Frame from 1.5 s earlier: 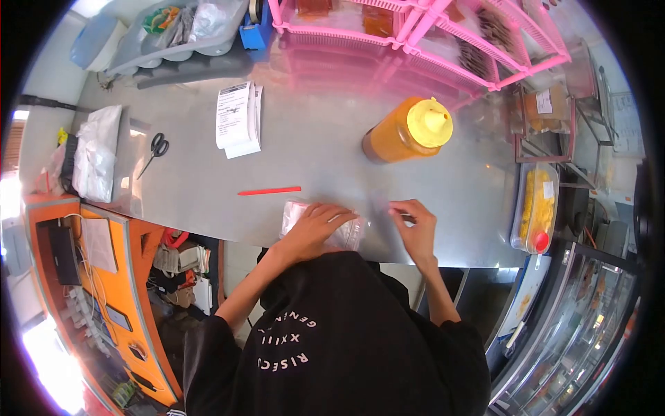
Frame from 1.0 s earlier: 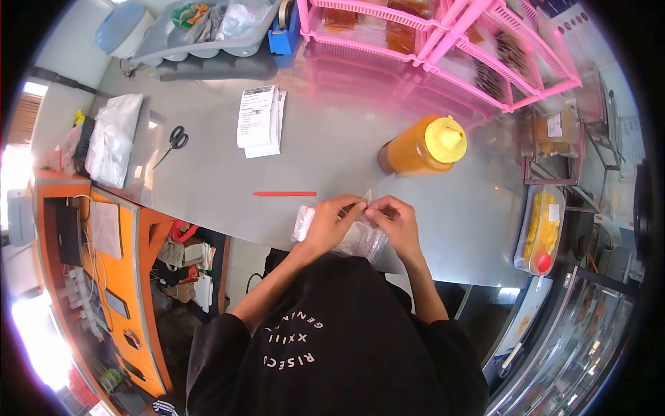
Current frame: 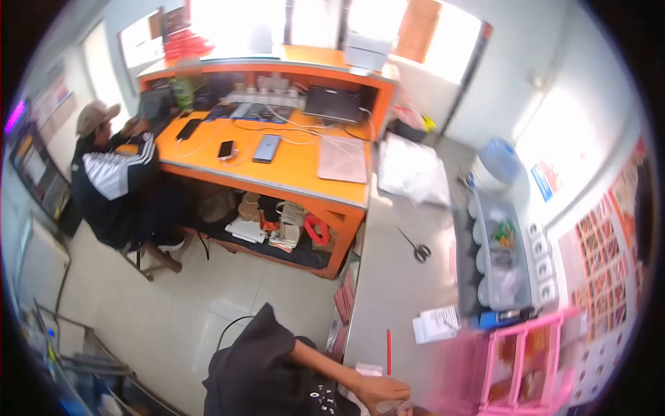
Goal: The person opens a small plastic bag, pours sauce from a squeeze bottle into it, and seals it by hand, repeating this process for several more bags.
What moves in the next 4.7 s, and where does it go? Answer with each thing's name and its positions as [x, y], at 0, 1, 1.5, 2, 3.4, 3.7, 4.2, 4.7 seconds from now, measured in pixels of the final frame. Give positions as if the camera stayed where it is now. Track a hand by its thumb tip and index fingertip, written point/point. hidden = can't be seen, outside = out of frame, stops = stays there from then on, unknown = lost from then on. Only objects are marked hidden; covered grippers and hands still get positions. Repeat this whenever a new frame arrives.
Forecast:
small clear zip bag: [393, 407] [343, 415] [359, 405] [359, 413] [405, 407] [409, 407] [415, 408] [422, 406]
left hand: [378, 415]/[401, 401] outside/[345, 409] outside/[371, 401] [352, 414]/[377, 408] outside/[431, 408] outside/[435, 409] outside/[438, 411] outside/[442, 408]
right hand: [399, 406]/[403, 400] outside outside outside outside outside outside outside

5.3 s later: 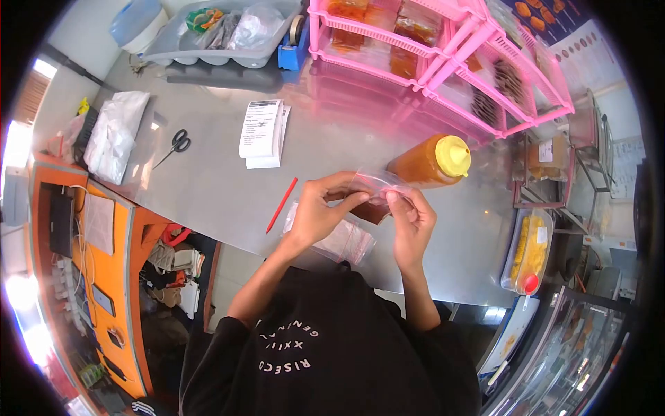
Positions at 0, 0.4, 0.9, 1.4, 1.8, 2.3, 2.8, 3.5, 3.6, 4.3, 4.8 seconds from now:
small clear zip bag: [373, 200] [364, 207] [369, 215] [357, 218] [336, 216] [335, 211] stops
small clear zip bag: hidden hidden hidden hidden hidden hidden hidden [335, 243] [333, 248] [325, 240] [319, 256]
left hand: [366, 197]/[367, 177] [365, 202]/[362, 199] [364, 213]/[365, 206] [348, 216]/[350, 212] [315, 237]/[316, 228] [360, 256]/[361, 243] [362, 251]/[362, 233] [310, 253]/[304, 247] [326, 258]/[322, 250] [310, 249]/[302, 252] [324, 279]/[301, 250]
right hand: [391, 194]/[387, 187] [375, 209]/[377, 205] [386, 217]/[390, 216] [376, 220]/[377, 214] [358, 246]/[363, 233] [369, 241]/[376, 235] [400, 225]/[402, 217] [337, 247]/[349, 241] [331, 242]/[340, 242] [324, 239]/[330, 240] [324, 242]/[334, 249]

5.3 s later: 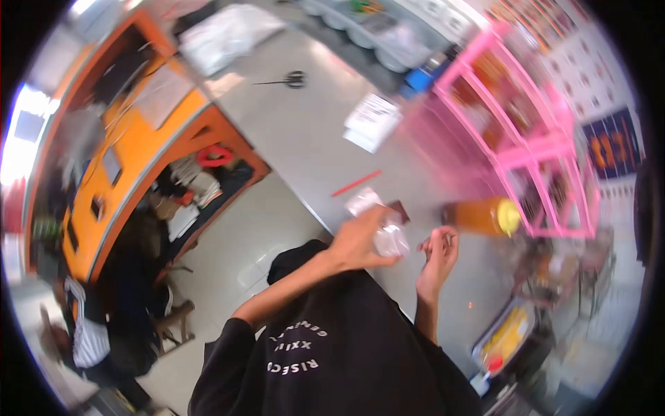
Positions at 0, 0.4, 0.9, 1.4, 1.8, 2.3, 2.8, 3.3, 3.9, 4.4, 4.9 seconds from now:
sauce squeeze bottle with yellow cap: [482, 216] [483, 216] [477, 211] [515, 218] [533, 213] [522, 212] [494, 210] stops
small clear zip bag: [391, 238] [391, 229] [411, 223] [429, 213] [430, 210] [434, 206] [438, 204] [448, 209] [445, 214] [440, 211] [430, 213]
left hand: [395, 257]/[388, 216] [401, 249]/[399, 215] [419, 244]/[424, 207] [439, 235]/[446, 199] [442, 232]/[450, 197] [448, 224]/[456, 192] [453, 221]/[461, 190] [460, 222]/[467, 193] [458, 206]/[458, 206] [453, 204]/[452, 203] [430, 203]/[431, 197]
right hand: [434, 233]/[438, 233] [468, 222]/[504, 230] [461, 220]/[501, 206] [506, 223]/[503, 210] [518, 217]/[517, 204] [518, 219]/[519, 201] [477, 212]/[509, 209] [450, 219]/[468, 216] [463, 219]/[466, 215] [457, 220]/[462, 219] [451, 221]/[453, 221]

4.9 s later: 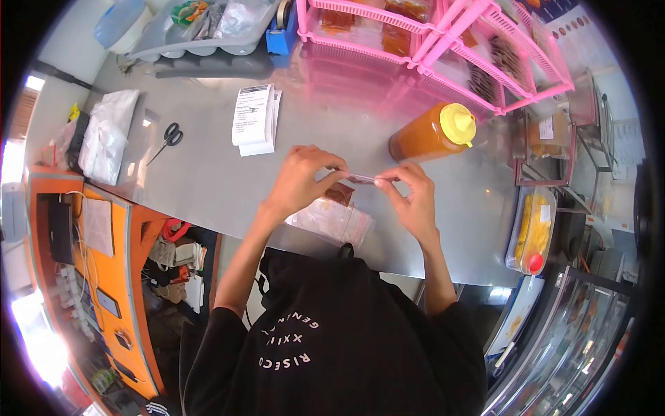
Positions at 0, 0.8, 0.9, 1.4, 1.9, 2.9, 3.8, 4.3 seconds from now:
small clear zip bag: [359, 179] [353, 198] stops
small clear zip bag: hidden hidden hidden [364, 223] [379, 224] [376, 197] [387, 170] [391, 166]
left hand: [343, 178]/[340, 171] [343, 222]/[342, 211] [350, 233]/[352, 219] [356, 245]/[360, 231] [374, 230]/[368, 223] [372, 199]/[366, 198] [377, 179]/[371, 178] [373, 179]/[367, 164]
right hand: [379, 183]/[382, 180] [375, 241]/[365, 230] [374, 240]/[365, 229] [376, 241]/[373, 232] [387, 231]/[387, 223] [381, 201]/[383, 198] [384, 183]/[389, 183] [403, 182]/[412, 184]

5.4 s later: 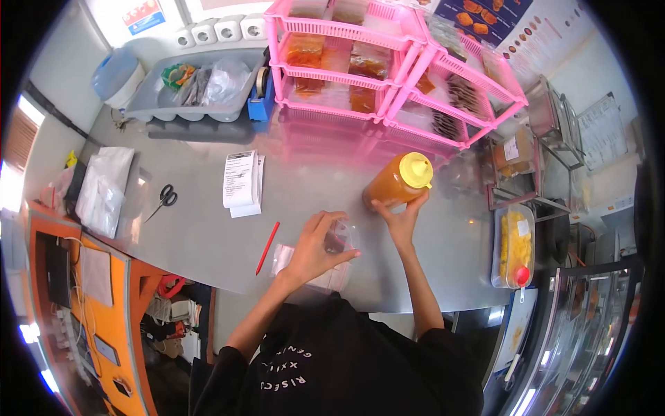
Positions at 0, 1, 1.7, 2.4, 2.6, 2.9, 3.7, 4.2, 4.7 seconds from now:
sauce squeeze bottle with yellow cap: [398, 182] [416, 169] [425, 170] [400, 181] stops
small clear zip bag: [339, 238] [331, 227] [334, 226] [337, 220] [346, 216] [357, 210] [349, 224] [342, 233] [335, 233]
left hand: [357, 252]/[346, 218] [349, 242]/[336, 203] [350, 240]/[336, 200] [355, 233]/[337, 195] [362, 230]/[344, 195] [361, 222]/[352, 192] [345, 216]/[345, 218] [343, 236]/[344, 230] [322, 242]/[322, 235]
right hand: [378, 199]/[421, 178] [405, 183]/[390, 177] [423, 179]/[409, 165] [393, 199]/[432, 188] [368, 231]/[388, 217] [373, 217]/[373, 213] [359, 225]/[362, 222] [356, 235]/[358, 231] [352, 244]/[355, 240]

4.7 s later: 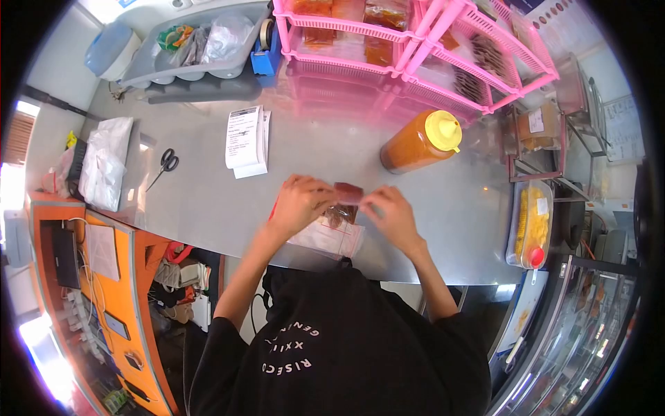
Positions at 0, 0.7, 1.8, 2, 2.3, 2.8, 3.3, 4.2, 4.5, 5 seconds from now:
small clear zip bag: [347, 194] [346, 192] [335, 186] stops
small clear zip bag: hidden hidden [361, 234] [370, 223] [370, 221] [390, 192] [363, 205] [358, 225] [356, 226] [350, 213]
left hand: [333, 205]/[334, 198] [319, 200]/[313, 181] [354, 253]/[363, 220] [367, 237]/[374, 215] [365, 218]/[371, 208] [369, 210]/[364, 205] [355, 216]/[349, 216] [361, 240]/[362, 206] [366, 238]/[362, 203] [363, 234]/[356, 193]
right hand: [366, 208]/[369, 204] [358, 206]/[359, 202] [366, 236]/[373, 225] [376, 229]/[381, 220] [378, 227]/[376, 225] [374, 211]/[380, 210] [365, 217]/[367, 219] [367, 228]/[377, 227] [376, 210]/[386, 211] [402, 156]/[445, 140]

